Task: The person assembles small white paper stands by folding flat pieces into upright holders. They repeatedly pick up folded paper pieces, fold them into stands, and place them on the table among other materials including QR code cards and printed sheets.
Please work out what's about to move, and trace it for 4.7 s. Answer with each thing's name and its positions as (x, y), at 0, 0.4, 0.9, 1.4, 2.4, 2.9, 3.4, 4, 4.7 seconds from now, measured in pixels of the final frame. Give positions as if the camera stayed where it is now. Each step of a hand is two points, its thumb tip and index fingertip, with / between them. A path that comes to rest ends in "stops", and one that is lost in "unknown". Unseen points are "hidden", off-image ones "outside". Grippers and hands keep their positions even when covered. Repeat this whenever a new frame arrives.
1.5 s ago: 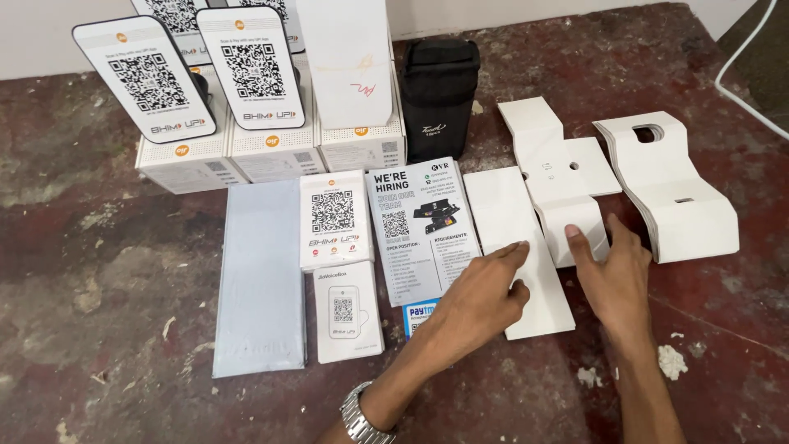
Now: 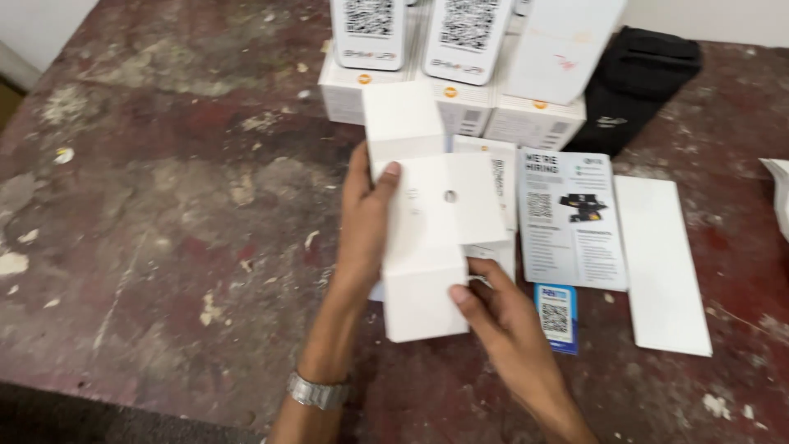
white T-shaped cardboard inserts with round hole: (425, 203) (317, 202) (309, 202) (309, 200) (309, 201) (310, 201) (311, 202) (308, 200) (315, 197)
left hand: (394, 167)/(386, 141) (300, 159)/(299, 138) (298, 157)/(280, 135) (297, 159)/(282, 135) (294, 158)/(285, 135) (295, 161)/(289, 137) (289, 162)/(279, 141) (283, 161)/(284, 148) (292, 155)/(275, 128)
right hand: (456, 293)/(454, 271) (334, 291)/(337, 258) (341, 246)/(350, 189) (337, 242)/(340, 195) (344, 250)/(351, 166) (341, 249)/(351, 171) (346, 253)/(355, 167) (341, 252)/(356, 168) (461, 209)/(465, 173)

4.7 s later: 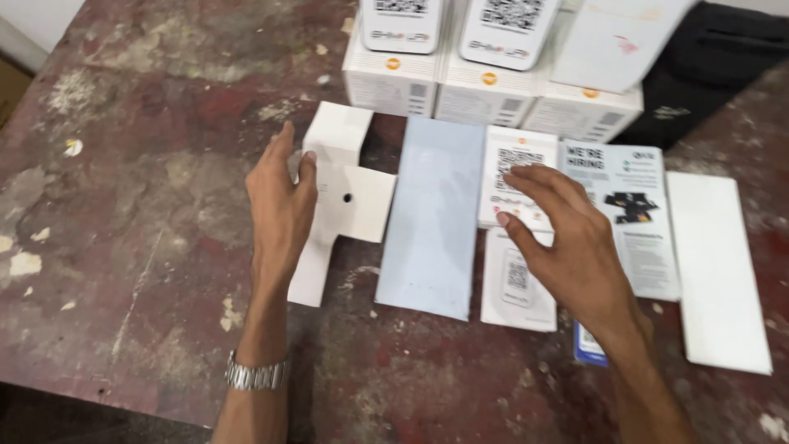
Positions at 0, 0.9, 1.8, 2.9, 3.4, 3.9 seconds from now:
left hand: (309, 151)/(290, 120) (704, 335)/(683, 333) (783, 355)/(777, 335) outside/(774, 271) outside/(776, 278) outside/(754, 187)
right hand: (503, 218)/(509, 176) (762, 309)/(788, 276) outside outside outside outside

